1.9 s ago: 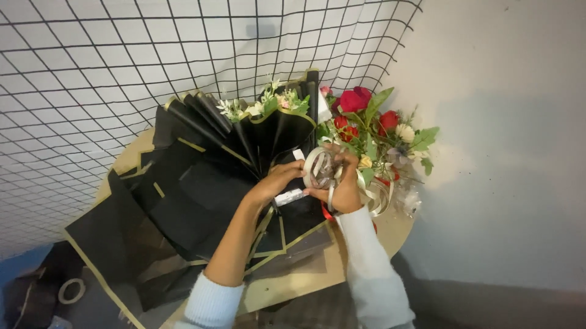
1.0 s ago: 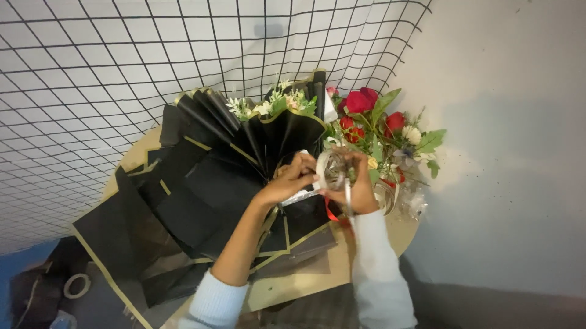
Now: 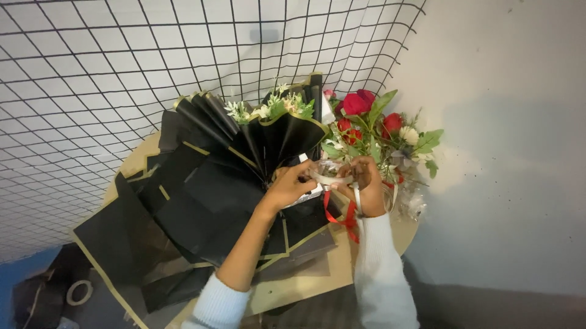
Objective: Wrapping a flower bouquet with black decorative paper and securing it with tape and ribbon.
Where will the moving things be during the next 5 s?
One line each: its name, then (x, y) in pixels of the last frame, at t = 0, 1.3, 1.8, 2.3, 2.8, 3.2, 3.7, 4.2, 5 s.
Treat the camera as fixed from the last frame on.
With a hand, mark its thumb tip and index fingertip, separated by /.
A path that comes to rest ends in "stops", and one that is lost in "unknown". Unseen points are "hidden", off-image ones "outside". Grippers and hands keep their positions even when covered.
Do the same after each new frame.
roll of clear tape: (331, 174) (330, 174) (327, 174) (329, 173) (325, 173) (328, 171) (328, 168) (327, 172) (336, 214)
silver scissors: (355, 186) (355, 183) (356, 183) (357, 181) (358, 180) (360, 181) (344, 186) (347, 188) (359, 243)
left hand: (315, 187)/(317, 175) (315, 183)/(317, 175) (305, 176)/(314, 172) (316, 178)/(318, 170) (317, 182)/(318, 169) (315, 177)/(312, 160) (313, 173)/(312, 169) (306, 173)/(305, 171) (311, 176)/(302, 169)
right hand: (333, 182)/(351, 164) (329, 185)/(349, 168) (328, 184)/(349, 168) (330, 183)/(351, 167) (330, 182)/(351, 163) (331, 181)/(355, 165) (324, 181)/(349, 167) (322, 186)/(345, 168) (337, 230)/(352, 216)

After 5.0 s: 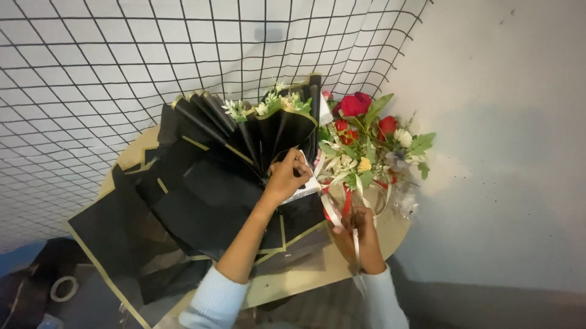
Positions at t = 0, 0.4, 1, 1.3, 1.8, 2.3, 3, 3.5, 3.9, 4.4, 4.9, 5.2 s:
roll of clear tape: (333, 211) (330, 219) (317, 226) (317, 226) (321, 212) (320, 212) (321, 211) (323, 220) (323, 219) (323, 227) (331, 210) (323, 211)
silver scissors: (355, 239) (354, 250) (355, 260) (359, 260) (364, 194) (345, 202) (355, 207) (362, 213) (338, 230) (328, 222) (347, 225) (339, 220)
left hand: (311, 174)/(302, 166) (310, 169)/(305, 164) (312, 170)/(307, 162) (311, 170)/(309, 165) (310, 171)/(313, 158) (308, 168)/(309, 159) (315, 176)/(322, 173) (313, 184)/(317, 178) (308, 178)/(320, 170) (304, 182)/(329, 150) (317, 197)/(327, 149) (318, 187)/(328, 152)
right hand: (335, 226)/(349, 213) (334, 239)/(347, 228) (337, 267)/(336, 242) (345, 269)/(340, 242) (367, 216)/(366, 187) (358, 221)/(357, 206) (350, 222)/(351, 204) (353, 230)/(360, 213) (300, 237)/(338, 201) (304, 248)/(338, 215) (317, 223)/(352, 198) (310, 221)/(341, 196)

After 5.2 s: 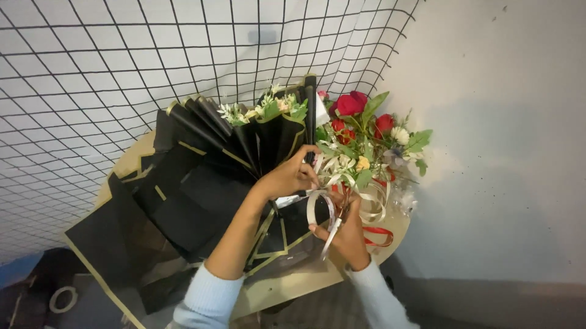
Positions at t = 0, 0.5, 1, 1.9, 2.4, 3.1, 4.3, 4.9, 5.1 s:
roll of clear tape: (320, 214) (331, 221) (319, 216) (317, 215) (318, 214) (324, 221) (292, 211) (262, 209) (244, 205)
silver scissors: (337, 222) (342, 215) (365, 202) (356, 193) (369, 202) (359, 213) (344, 214) (282, 217) (263, 218)
left hand: (315, 190)/(323, 155) (307, 178)/(309, 149) (303, 165)/(314, 152) (315, 195)/(322, 144) (312, 193)/(322, 145) (311, 194)/(313, 142) (305, 192)/(314, 148) (275, 144)/(283, 113) (248, 126)/(265, 97)
right hand: (308, 224)/(338, 198) (313, 208)/(344, 193) (367, 212)/(356, 196) (355, 208)/(348, 190) (365, 225)/(361, 205) (362, 239)/(364, 210) (343, 238)/(344, 215) (275, 234)/(284, 213) (260, 235)/(262, 210)

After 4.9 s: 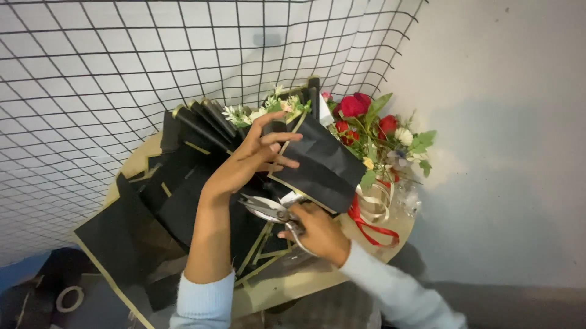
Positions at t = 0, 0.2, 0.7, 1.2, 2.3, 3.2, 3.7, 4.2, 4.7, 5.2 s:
roll of clear tape: (264, 208) (248, 204) (186, 220) stops
silver scissors: (284, 218) (266, 218) (255, 226) stops
left hand: (277, 144)/(284, 114) (250, 126)/(267, 98) (223, 126)/(253, 94) (225, 124)/(247, 95) (130, 131)/(119, 99) (159, 126)/(157, 99) (160, 123)/(163, 98) (209, 113)/(237, 98) (223, 117)/(241, 99) (136, 128)/(140, 97)
right hand: (277, 234)/(286, 213) (262, 235)/(264, 210) (283, 198)/(281, 191) (280, 145)/(280, 150) (217, 206)/(226, 207) (215, 198)/(229, 199) (229, 190)/(252, 202) (263, 129)/(267, 121) (265, 139)/(270, 141) (206, 209)/(215, 206)

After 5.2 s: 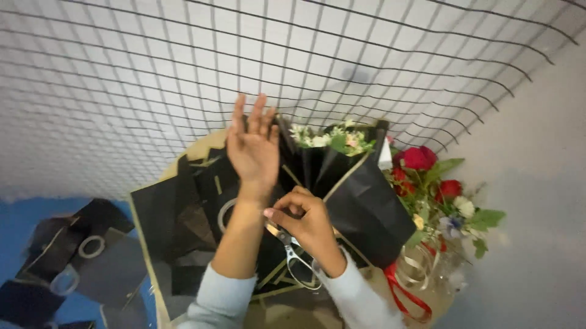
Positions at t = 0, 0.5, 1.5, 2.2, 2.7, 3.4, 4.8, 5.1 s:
roll of clear tape: (232, 218) (232, 218) (232, 218) (232, 218) (232, 218) (232, 218) (232, 218) (244, 217)
left hand: (231, 123)/(241, 97) (240, 122)/(249, 99) (323, 132)/(353, 148) (324, 133)/(345, 135) (267, 119)/(275, 90) (254, 126)/(247, 97) (257, 124)/(265, 109) (211, 115)/(224, 109)
right hand: (264, 214)/(272, 214) (259, 213)/(270, 214) (345, 159)/(359, 143) (343, 160)/(345, 157) (286, 199)/(285, 195) (281, 192)/(285, 195) (300, 178)/(314, 184) (261, 241)/(255, 232)

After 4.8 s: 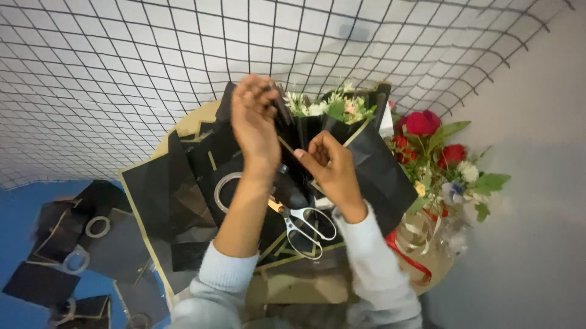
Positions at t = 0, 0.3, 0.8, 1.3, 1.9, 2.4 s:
roll of clear tape: (233, 193) (238, 194) (259, 167) (349, 164) (335, 169) (351, 166)
left hand: (245, 94)/(253, 76) (193, 85)/(206, 79) (234, 137)/(248, 139) (338, 183)/(346, 180) (331, 171)/(342, 171) (335, 183)/(350, 169)
right hand: (294, 152)/(309, 157) (257, 217)/(251, 209) (268, 191)/(262, 189) (315, 181)/(378, 145) (315, 181)/(343, 149) (322, 181)/(370, 137)

